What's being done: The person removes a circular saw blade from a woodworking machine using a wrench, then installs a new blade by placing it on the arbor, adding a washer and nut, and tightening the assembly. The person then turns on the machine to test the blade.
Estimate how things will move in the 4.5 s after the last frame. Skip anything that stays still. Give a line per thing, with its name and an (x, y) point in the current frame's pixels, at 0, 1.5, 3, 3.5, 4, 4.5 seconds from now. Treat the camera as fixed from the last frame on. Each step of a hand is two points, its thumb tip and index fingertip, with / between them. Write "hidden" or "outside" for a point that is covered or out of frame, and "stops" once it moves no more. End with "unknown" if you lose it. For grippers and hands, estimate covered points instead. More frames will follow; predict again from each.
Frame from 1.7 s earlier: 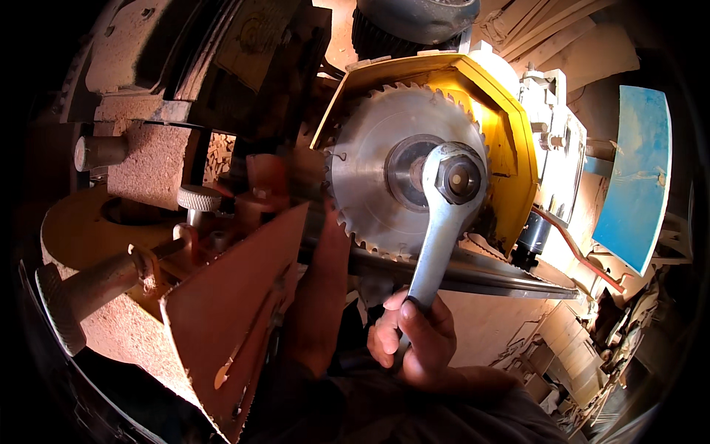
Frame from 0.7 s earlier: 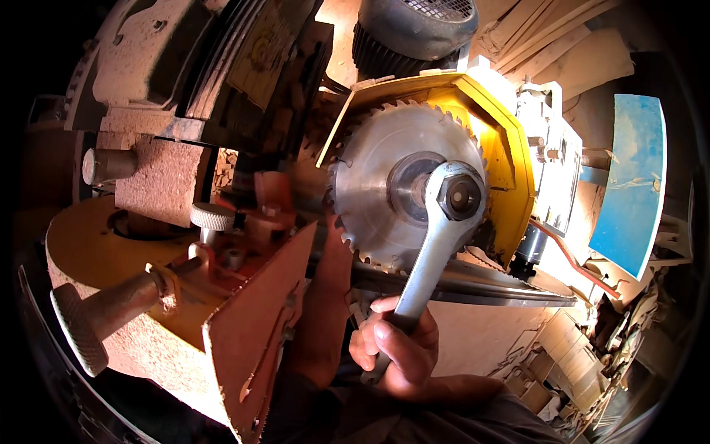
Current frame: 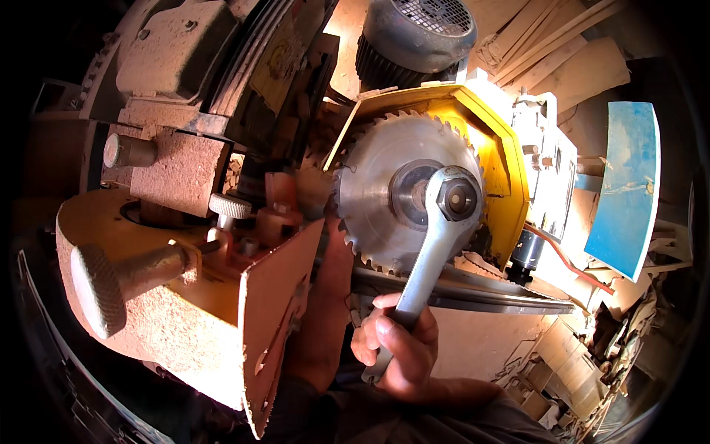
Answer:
large steel ring wrench: (427, 266) (439, 307) (557, 379) hidden hidden hidden
thin metal rod: hidden hidden (569, 353) (554, 321) (508, 370) (452, 413)
left hand: (336, 206)/(350, 195) (331, 202)/(344, 193) (574, 349)/(574, 349) (565, 303)/(566, 306) (555, 319)/(554, 314) (461, 414)/(463, 410)
right hand: (383, 324)/(379, 301) (440, 387)/(433, 371) (564, 382)/(565, 376) (545, 325)/(542, 320) (529, 357)/(526, 353) (506, 358)/(502, 354)

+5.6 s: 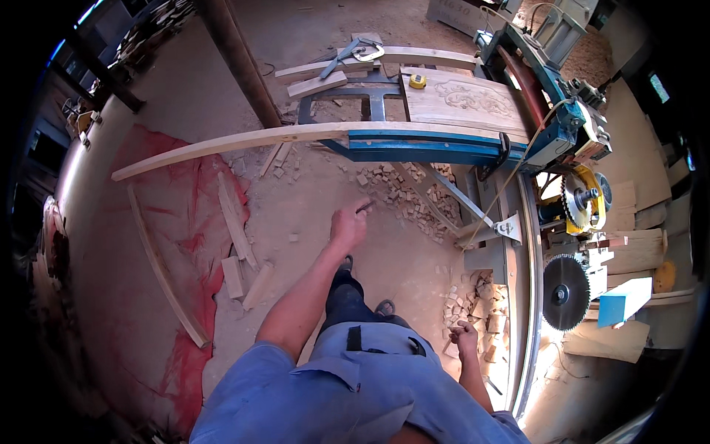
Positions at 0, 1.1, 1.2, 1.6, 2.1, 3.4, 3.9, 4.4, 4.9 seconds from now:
thin metal rod: (363, 208) (390, 81) hidden hidden hidden hidden hidden hidden hidden
carved wooden panel: (464, 102) (464, 102) (464, 102) (475, 106) (483, 104) (502, 105) (487, 98) (489, 95) (532, 91)
blue sliding table with clamp: (532, 128) (532, 128) (532, 128) (554, 119) (556, 140) (559, 150) (570, 151) (574, 153) (542, 133)
left hand: (362, 212)/(366, 200) (381, 79)/(381, 75) (402, 73)/(401, 69) (461, 90)/(459, 82) (458, 87)/(453, 78) (468, 87)/(461, 79) (466, 87)/(463, 78) (466, 91)/(465, 80) (395, 72)/(382, 69)
right hand: (457, 329)/(458, 322) (481, 246)/(481, 243) (494, 213)/(494, 208) (483, 136)/(482, 128) (474, 134)/(479, 122) (471, 144)/(484, 129) (464, 142)/(481, 127) (464, 142)/(484, 129) (485, 135)/(489, 129)

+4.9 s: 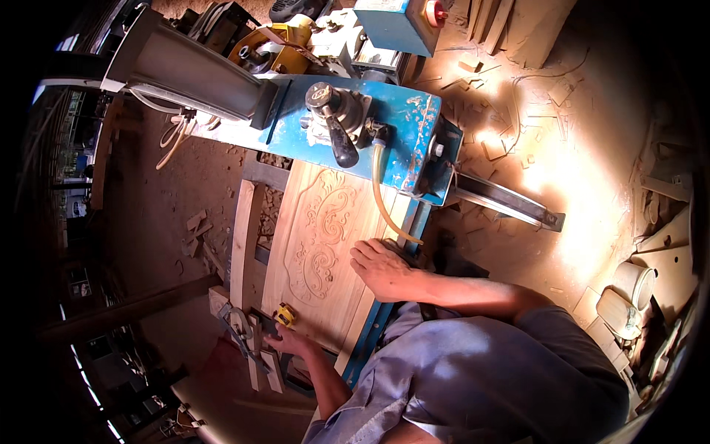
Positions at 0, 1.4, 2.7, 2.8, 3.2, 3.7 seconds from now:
carved wooden panel: (327, 228) (342, 279) (300, 98) stops
blue sliding table with clamp: (366, 139) (357, 203) (248, 182) (242, 182) (216, 176) (194, 177)
left hand: (274, 326)/(267, 329) (309, 313)/(317, 307) (275, 194)/(272, 197) (273, 194)/(270, 197) (258, 201)/(259, 206) (215, 213)/(216, 220)
right hand: (372, 278)/(363, 263) (382, 261)/(373, 252) (533, 206)/(536, 200) stops

